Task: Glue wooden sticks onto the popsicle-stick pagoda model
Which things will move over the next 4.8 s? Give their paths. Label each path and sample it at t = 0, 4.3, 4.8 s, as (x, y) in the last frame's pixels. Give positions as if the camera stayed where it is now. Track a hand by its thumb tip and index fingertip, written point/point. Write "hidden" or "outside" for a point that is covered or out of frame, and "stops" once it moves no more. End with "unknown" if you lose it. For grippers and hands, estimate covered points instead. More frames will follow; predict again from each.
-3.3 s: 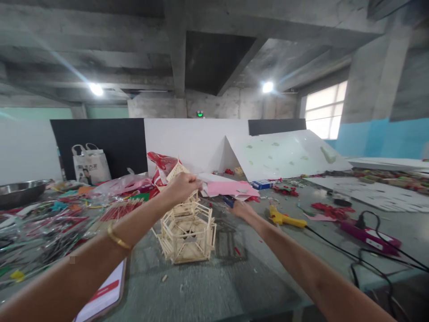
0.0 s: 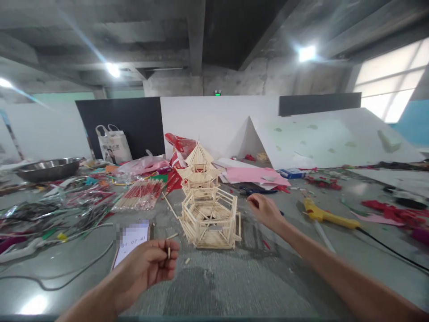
right hand: (252, 201)/(249, 202) (244, 213)/(240, 213) (236, 206)/(236, 209)

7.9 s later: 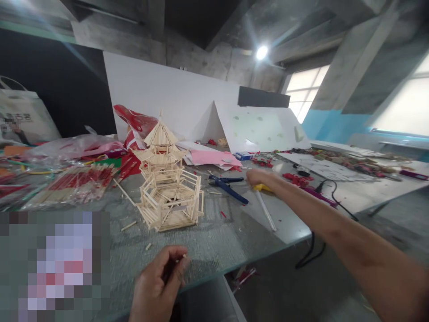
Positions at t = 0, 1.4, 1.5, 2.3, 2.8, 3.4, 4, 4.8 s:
short wooden stick piece: (185, 258) (192, 248) (191, 247) (189, 248) (190, 248) (190, 251) (192, 255) (188, 253)
left hand: (188, 260)/(186, 256) (193, 246)/(192, 242) (194, 246)/(192, 243) (193, 248)/(190, 247) (193, 247)/(192, 245) (193, 249)/(191, 246) (192, 247)/(192, 251) (191, 253)/(193, 258)
right hand: (238, 175)/(240, 175) (189, 244)/(191, 244) (188, 245)/(191, 244) (188, 245)/(188, 245) (188, 242)/(191, 243) (186, 247)/(190, 244) (191, 250)/(191, 250) (187, 248)/(188, 247)

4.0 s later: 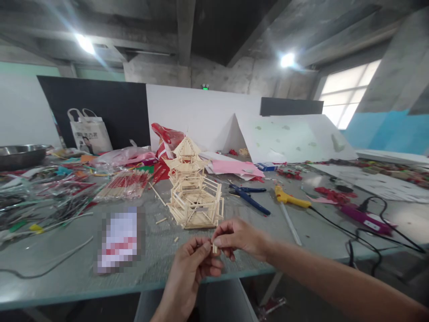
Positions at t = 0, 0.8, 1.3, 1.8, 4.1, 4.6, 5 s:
blue cutting pliers: (247, 197) (247, 197) (247, 197) (247, 197) (247, 197) (245, 205) (243, 214)
short wooden stick piece: (214, 249) (210, 246) (211, 247) (210, 251) (198, 244) (197, 243) (184, 215)
left hand: (213, 241)/(213, 246) (212, 246)/(215, 251) (213, 246)/(216, 252) (217, 248)/(218, 253) (192, 245)/(197, 251) (191, 245)/(197, 250) (182, 219)/(188, 229)

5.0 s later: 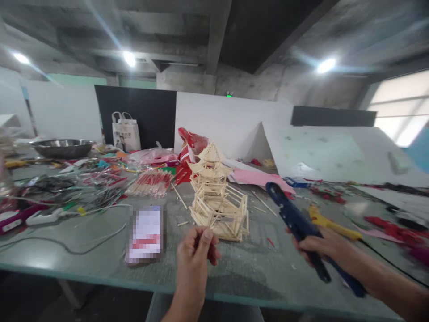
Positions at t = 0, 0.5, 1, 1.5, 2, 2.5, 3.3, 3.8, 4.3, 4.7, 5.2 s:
blue cutting pliers: (274, 235) (273, 258) (265, 253) (267, 251) (295, 228) (292, 151) (253, 137) (260, 200) (262, 198) (269, 205) (269, 205)
short wooden stick piece: (212, 224) (232, 213) (237, 214) (238, 213) hidden hidden hidden hidden (216, 248) (224, 253) hidden
short wooden stick piece: hidden hidden hidden hidden hidden hidden hidden hidden hidden (226, 254) (243, 261)
left hand: (211, 229)/(215, 240) (232, 214)/(232, 219) (235, 216)/(235, 220) (236, 218)/(236, 217) (262, 188)/(259, 190) (269, 118)/(265, 120) (230, 102)/(229, 103) (212, 229)/(211, 239) (222, 251)/(216, 252) (232, 260)/(225, 257) (229, 259)/(226, 261)

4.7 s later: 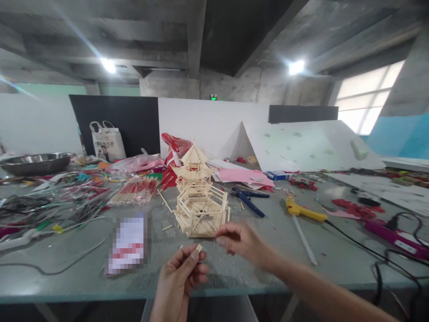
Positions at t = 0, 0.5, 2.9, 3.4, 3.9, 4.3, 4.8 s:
yellow hot glue gun: (302, 211) (302, 211) (302, 211) (311, 206) (296, 204) (288, 189) (268, 222)
short wooden stick piece: (198, 248) hidden (188, 261) (185, 259) (181, 256) (194, 243) (200, 224)
short wooden stick piece: (200, 249) (217, 253) hidden hidden hidden hidden hidden
left hand: (205, 253)/(201, 251) (203, 252)/(202, 255) (191, 263)/(188, 260) unknown
right hand: (218, 235)/(216, 237) (214, 251)/(219, 254) unknown

